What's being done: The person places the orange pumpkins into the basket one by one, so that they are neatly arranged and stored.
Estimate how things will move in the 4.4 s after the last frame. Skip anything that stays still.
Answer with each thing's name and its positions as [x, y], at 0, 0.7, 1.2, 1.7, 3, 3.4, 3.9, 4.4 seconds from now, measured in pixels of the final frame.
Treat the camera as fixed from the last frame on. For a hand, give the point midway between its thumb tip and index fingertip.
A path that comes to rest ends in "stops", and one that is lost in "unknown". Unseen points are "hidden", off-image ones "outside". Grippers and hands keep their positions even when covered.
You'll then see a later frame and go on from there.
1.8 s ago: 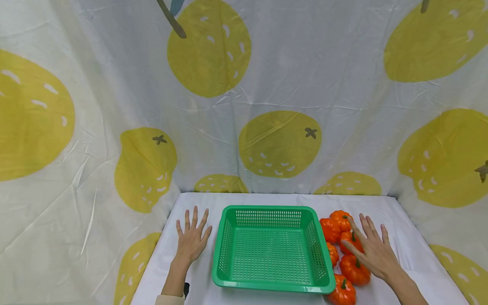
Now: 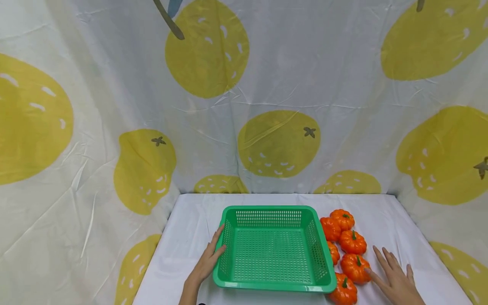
small orange pumpkin: [355, 268] [355, 268] [355, 268] [356, 268] [347, 235] [326, 222] [291, 219] [275, 223]
right hand: [377, 257] [369, 265] [365, 267] [365, 267] [357, 233] [337, 222] [299, 217] [282, 221]

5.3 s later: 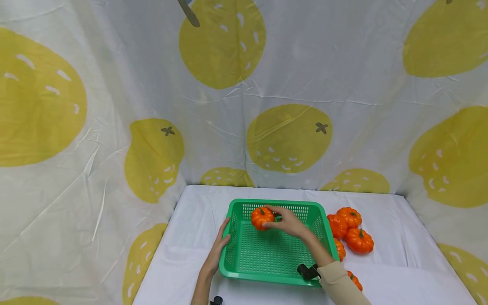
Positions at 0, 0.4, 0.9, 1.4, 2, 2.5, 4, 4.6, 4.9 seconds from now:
small orange pumpkin: [262, 219] [257, 221] [253, 224] [254, 227] [253, 228] [250, 227] stops
right hand: [269, 216] [263, 219] [259, 222] [260, 225] [260, 226] [257, 225] [278, 220] [344, 233] [365, 250]

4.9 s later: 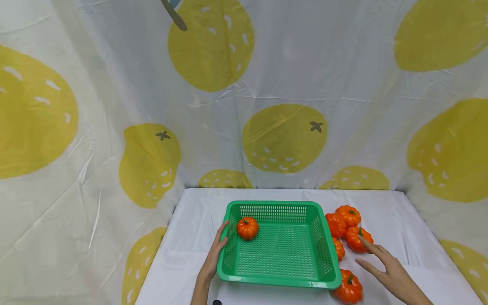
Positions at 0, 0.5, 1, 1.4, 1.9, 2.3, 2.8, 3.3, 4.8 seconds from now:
small orange pumpkin: [358, 239] [358, 239] [358, 239] [358, 239] [360, 241] [363, 243] [363, 242] [349, 223] [275, 216]
right hand: [364, 249] [377, 251] [377, 242] [370, 237] [369, 239] [374, 242] [374, 241] [359, 225] [284, 214]

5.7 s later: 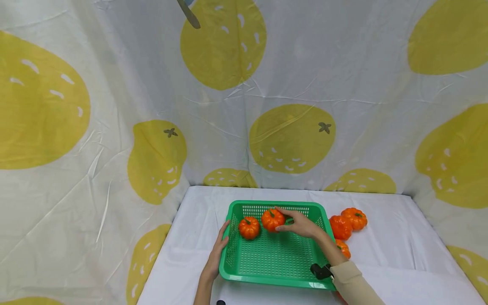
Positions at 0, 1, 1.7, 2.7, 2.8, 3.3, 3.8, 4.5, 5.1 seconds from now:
small orange pumpkin: [274, 220] [271, 227] stops
right hand: [281, 219] [279, 226] [280, 230] [280, 226] [281, 225] [298, 212] [342, 207] [370, 216] [364, 214]

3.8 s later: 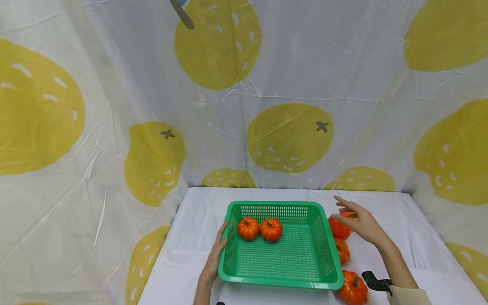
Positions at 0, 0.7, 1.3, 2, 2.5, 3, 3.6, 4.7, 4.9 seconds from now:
small orange pumpkin: [351, 218] [351, 218] [351, 218] [353, 217] [354, 218] [363, 228] [366, 234] [362, 221] [356, 217]
right hand: [340, 207] [369, 215] [363, 212] [361, 213] [361, 213] [370, 224] [375, 230] [371, 219] [365, 214]

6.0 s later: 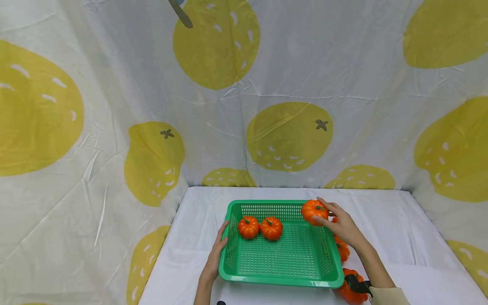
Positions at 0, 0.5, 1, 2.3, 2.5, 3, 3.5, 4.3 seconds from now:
small orange pumpkin: [315, 212] [308, 218] [296, 219] [296, 228] stops
right hand: [322, 208] [314, 214] [301, 215] [300, 225] [300, 226] [302, 226] [302, 225] [335, 220]

